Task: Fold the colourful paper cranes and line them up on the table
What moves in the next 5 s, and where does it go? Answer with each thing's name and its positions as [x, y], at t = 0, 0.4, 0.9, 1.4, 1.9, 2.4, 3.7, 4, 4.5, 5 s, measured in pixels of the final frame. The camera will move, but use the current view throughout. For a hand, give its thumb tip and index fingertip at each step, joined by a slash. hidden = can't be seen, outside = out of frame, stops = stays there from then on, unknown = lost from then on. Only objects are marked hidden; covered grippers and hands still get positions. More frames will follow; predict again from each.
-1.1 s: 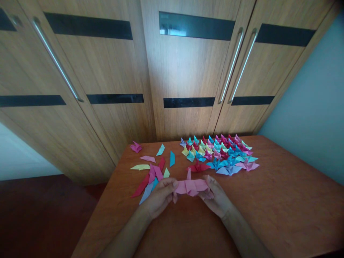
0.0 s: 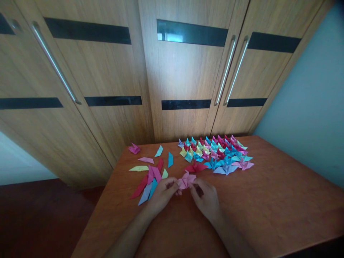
light pink paper crane: [187, 181] [206, 177] [210, 173] stops
dark pink paper crane: [134, 149] [134, 149] [134, 149] [134, 149] [134, 149] [134, 149] [145, 143] [174, 170] [177, 182] [178, 181]
left hand: [181, 181]/[182, 192] [182, 182]/[185, 195] [184, 183]/[186, 197] [184, 184]/[186, 196] [185, 185]/[187, 196] [184, 185]/[186, 196] [146, 147]/[147, 147] [168, 173]/[166, 177] [173, 183]/[174, 179] [174, 182]/[175, 187]
right hand: [191, 186]/[191, 189] [211, 182]/[211, 183] [215, 177]/[215, 178] [214, 176]/[214, 177] [213, 175]/[214, 176] [211, 177]/[212, 180] [173, 185]/[176, 193] [188, 170]/[179, 182] [182, 179]/[181, 182] [182, 180]/[181, 186]

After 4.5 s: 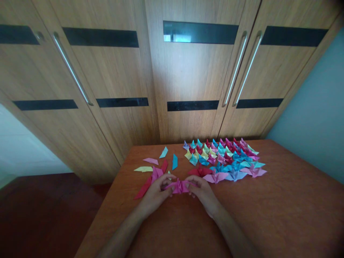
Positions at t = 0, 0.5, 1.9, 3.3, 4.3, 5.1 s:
dark pink paper crane: [180, 187] [181, 186] [180, 178] [202, 179] stops
left hand: [176, 187]/[178, 182] [177, 186]/[178, 191] [171, 181]/[172, 174] [197, 180]/[200, 179] stops
right hand: [185, 183]/[185, 186] [185, 184]/[185, 191] [191, 178]/[192, 187] [207, 205]/[209, 217] stops

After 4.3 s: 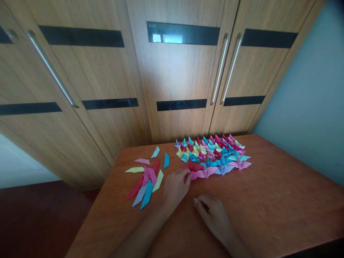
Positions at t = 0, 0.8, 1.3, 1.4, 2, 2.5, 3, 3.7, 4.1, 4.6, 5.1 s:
red folded paper: [135, 188] [135, 188] [135, 188] [135, 188] [135, 188] [135, 188] [135, 189] [134, 189] [136, 184] [199, 194] [205, 195]
left hand: [188, 176]/[192, 176] [188, 176]/[191, 176] [188, 176]/[191, 175] [188, 176]/[191, 175] [188, 176]/[191, 174] [180, 178]/[182, 170] [144, 193]/[145, 184] [134, 193]/[134, 189] [134, 185]/[136, 182] [193, 196]/[200, 191] [205, 217]/[204, 200]
right hand: [196, 200]/[199, 212] [196, 200]/[199, 211] [196, 200]/[198, 211] [196, 200]/[198, 211] [196, 200]/[199, 211] [196, 200]/[198, 212] [173, 202]/[171, 205] [167, 196]/[165, 200] [171, 197]/[167, 201] [215, 205]/[212, 205] [216, 207]/[211, 206]

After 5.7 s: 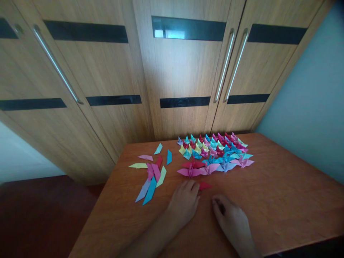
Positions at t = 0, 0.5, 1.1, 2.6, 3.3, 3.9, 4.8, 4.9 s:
lavender folded paper: [143, 191] [143, 191] [143, 191] [143, 191] [143, 184] [135, 180] [221, 182] [228, 180]
left hand: [198, 196]/[201, 187] [195, 190]/[199, 187] [210, 210]/[207, 194] [203, 206]/[208, 194] [143, 190]/[142, 184] [133, 184]/[134, 181] [182, 190]/[186, 185] [176, 187]/[180, 182]
right hand: [217, 202]/[213, 201] [217, 202]/[212, 201] [217, 203]/[212, 201] [217, 203]/[212, 202] [178, 202]/[175, 201] [177, 198]/[173, 200] [226, 181]/[226, 188] [232, 178]/[233, 186]

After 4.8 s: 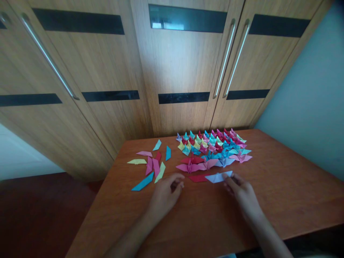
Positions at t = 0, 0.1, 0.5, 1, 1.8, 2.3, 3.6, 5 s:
lavender folded paper: [219, 177] [227, 175] [221, 175] stops
blue folded paper: [144, 183] [144, 183] [144, 183] [144, 183] [140, 184] [138, 186] [199, 191] [240, 170]
left hand: [181, 184]/[185, 180] [175, 182]/[179, 177] [166, 182]/[170, 179] [167, 184]/[172, 181] [139, 188]/[140, 181] [137, 190]/[139, 187] [198, 195]/[201, 200] [169, 171]/[174, 178]
right hand: [225, 176]/[225, 182] [231, 173]/[232, 181] [226, 174]/[232, 180] [226, 173]/[230, 179] [181, 190]/[184, 198] [176, 198]/[179, 204] [205, 190]/[201, 190] [245, 167]/[251, 165]

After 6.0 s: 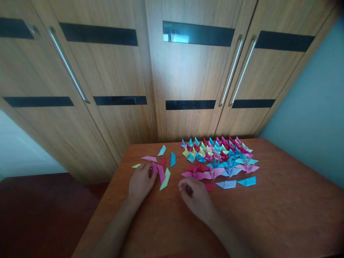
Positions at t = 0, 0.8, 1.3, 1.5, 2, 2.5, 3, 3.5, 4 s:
magenta folded paper: [154, 168] [154, 170] [154, 171] [155, 170] [180, 180] [188, 189] [245, 182] [271, 181] [266, 178]
left hand: [156, 170]/[154, 168] [154, 175]/[152, 169] [153, 175]/[153, 173] [153, 173]/[153, 168] [179, 184]/[179, 185] [186, 191]/[186, 197] [190, 196]/[190, 202] [182, 187]/[183, 192] [180, 185]/[181, 189]
right hand: [184, 189]/[180, 190] [177, 197]/[172, 194] [177, 197]/[172, 197] [177, 197]/[172, 196] [181, 184]/[180, 184] [187, 191]/[187, 196] [248, 184]/[245, 180] [272, 179]/[279, 180] [268, 175]/[273, 177]

